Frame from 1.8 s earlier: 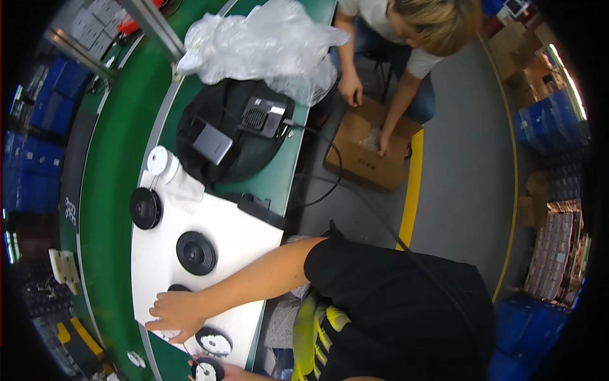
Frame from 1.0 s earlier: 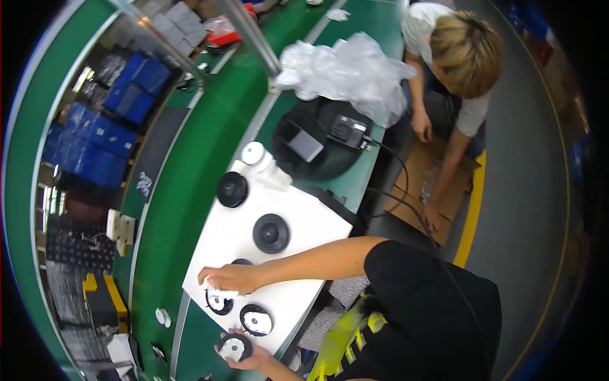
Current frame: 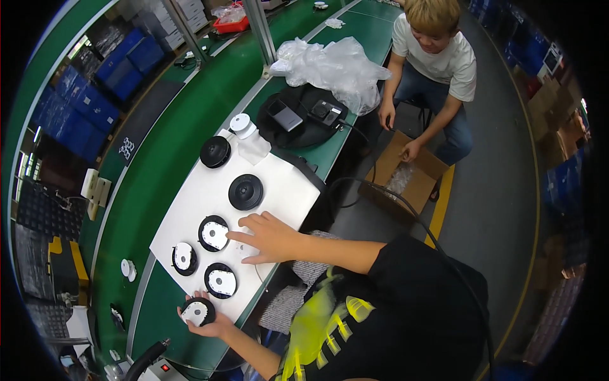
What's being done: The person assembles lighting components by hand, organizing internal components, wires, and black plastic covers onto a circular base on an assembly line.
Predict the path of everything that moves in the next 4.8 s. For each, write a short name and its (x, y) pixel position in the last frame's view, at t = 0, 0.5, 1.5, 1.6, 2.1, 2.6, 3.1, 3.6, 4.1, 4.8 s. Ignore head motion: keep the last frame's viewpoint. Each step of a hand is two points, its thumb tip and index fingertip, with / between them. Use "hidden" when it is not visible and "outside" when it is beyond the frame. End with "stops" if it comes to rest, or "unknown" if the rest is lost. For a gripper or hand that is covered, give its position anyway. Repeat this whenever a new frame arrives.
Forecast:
white spool-shaped component with wire: (243, 126) (243, 126) (207, 181) (212, 183) stops
white spool-shaped component with wire: (128, 270) (128, 270) (128, 270) (128, 270) (133, 248) (152, 222) (166, 226) (168, 217) stops
left hand: (186, 321)/(177, 307) (192, 324)/(183, 309) (189, 328)/(183, 307) (190, 329)/(184, 307) (195, 328)/(187, 310) (194, 320)/(186, 300) (194, 318)/(187, 298) (185, 328)/(178, 309) (187, 332)/(181, 313) (188, 338)/(183, 318)
right hand: (248, 260)/(232, 235) (249, 138)/(247, 124) (215, 181)/(191, 171) (221, 185)/(194, 178) (141, 243)/(133, 227) (154, 223)/(138, 219) (161, 215)/(150, 209) (270, 212)/(261, 207) (266, 229)/(259, 221) (268, 240)/(259, 230)

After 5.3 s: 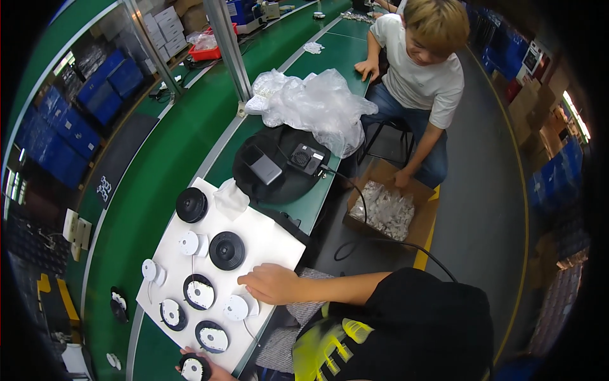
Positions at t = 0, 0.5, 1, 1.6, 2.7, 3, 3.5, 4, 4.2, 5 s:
black round base with white plate: (194, 368) (195, 367) (200, 364) outside (198, 366) (200, 368) (199, 366) (198, 367) (200, 368) (195, 370)
black round plastic cover: (118, 308) (118, 308) (118, 308) (132, 315) (143, 247) (195, 231) (210, 225) (206, 209) (230, 212) (266, 235)
black round base with white plate: (119, 298) (119, 298) (119, 298) hidden hidden (177, 219) (206, 218) (228, 217) (226, 211) (226, 211)
right hand: (250, 289)/(243, 282) (251, 279)/(246, 273) (253, 263)/(245, 257) (130, 296)/(109, 295) (168, 256)/(121, 234) (218, 258)/(172, 198) (235, 235)/(188, 208) (228, 219)/(188, 194) (256, 221)/(211, 194) (189, 293)/(170, 283)

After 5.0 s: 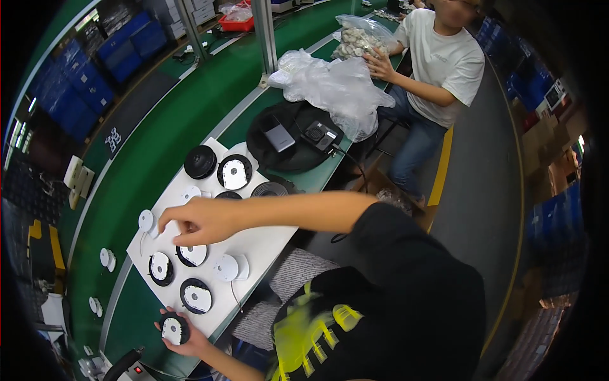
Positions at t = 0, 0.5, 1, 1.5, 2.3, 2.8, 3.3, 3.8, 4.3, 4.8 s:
black round base with white plate: (173, 329) (175, 328) (175, 328) (175, 330) (175, 329) (177, 322) (159, 339) (181, 330) stops
left hand: (165, 337)/(155, 320) (164, 336)/(156, 320) (163, 334)/(155, 318) (163, 342)/(156, 324) (166, 339)/(156, 320) (167, 334)/(157, 316) (155, 353)/(141, 336) (169, 344)/(159, 326) (169, 344)/(160, 324) (169, 341)/(161, 321)
right hand: (186, 243)/(169, 230) (170, 211)/(163, 221) (176, 258)/(173, 264) (185, 271)/(193, 287) (179, 259)/(175, 273) (190, 237)/(186, 252) (176, 253)/(174, 267) (175, 249)/(172, 262) stops

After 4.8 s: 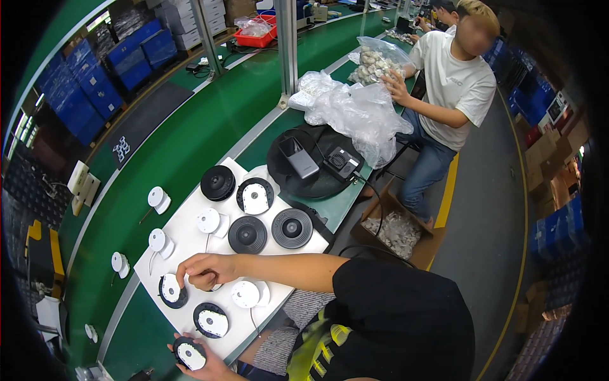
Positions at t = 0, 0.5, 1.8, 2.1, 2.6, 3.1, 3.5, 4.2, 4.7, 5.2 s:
white spool-shaped component with wire: (120, 264) (120, 264) (120, 264) (120, 264) (120, 264) (120, 264) (120, 264) (120, 264) (174, 191) (135, 211)
right hand: (188, 274)/(185, 288) (175, 246)/(176, 253) (239, 274)/(228, 277) (246, 272)/(239, 280) (246, 269)/(240, 278) (250, 263)/(242, 273) (253, 260)/(244, 272) (241, 252)/(236, 259) (166, 195)/(162, 178) (139, 213)/(128, 194)

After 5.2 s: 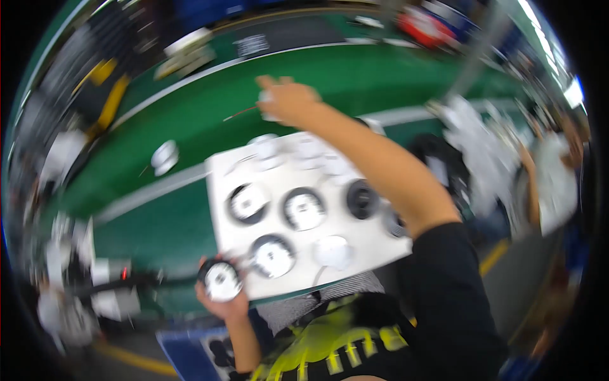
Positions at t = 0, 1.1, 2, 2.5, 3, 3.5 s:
black round base with white plate: (221, 280) (226, 279) (214, 274) (197, 272) (206, 268) (212, 267)
white spool-shaped component with wire: (269, 105) hidden (225, 168) stops
white spool-shaped component with wire: (165, 157) (179, 154) (358, 265) (369, 264) (368, 263) (372, 255)
left hand: (198, 281)/(203, 257) (202, 280)/(211, 257) (195, 277)/(199, 251) (179, 277)/(178, 250) (183, 274)/(187, 251) (192, 267)/(198, 247)
right hand: (265, 109)/(264, 85) (177, 156)/(177, 137) (339, 258)/(335, 225) (377, 247)/(344, 230) (377, 247)/(343, 234) (373, 245)/(376, 225)

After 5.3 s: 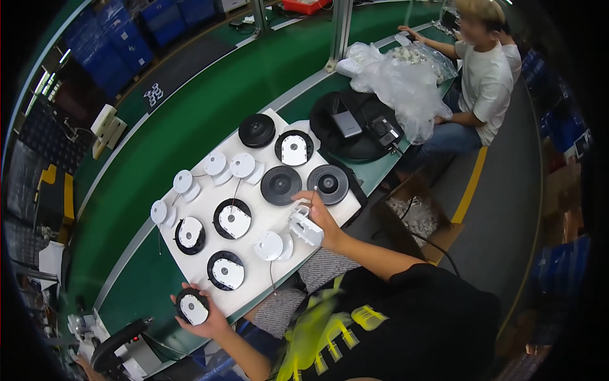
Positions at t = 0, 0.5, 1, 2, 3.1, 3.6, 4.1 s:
white spool-shaped component with wire: (304, 227) (303, 226) (301, 221) (295, 233) (296, 229) (293, 220) (291, 218)
right hand: (314, 208)/(294, 200) (309, 208)/(293, 197) (297, 227)/(294, 200) (293, 248)/(288, 216) (292, 247)/(291, 214) (289, 235)/(288, 204) (288, 232)/(288, 201)

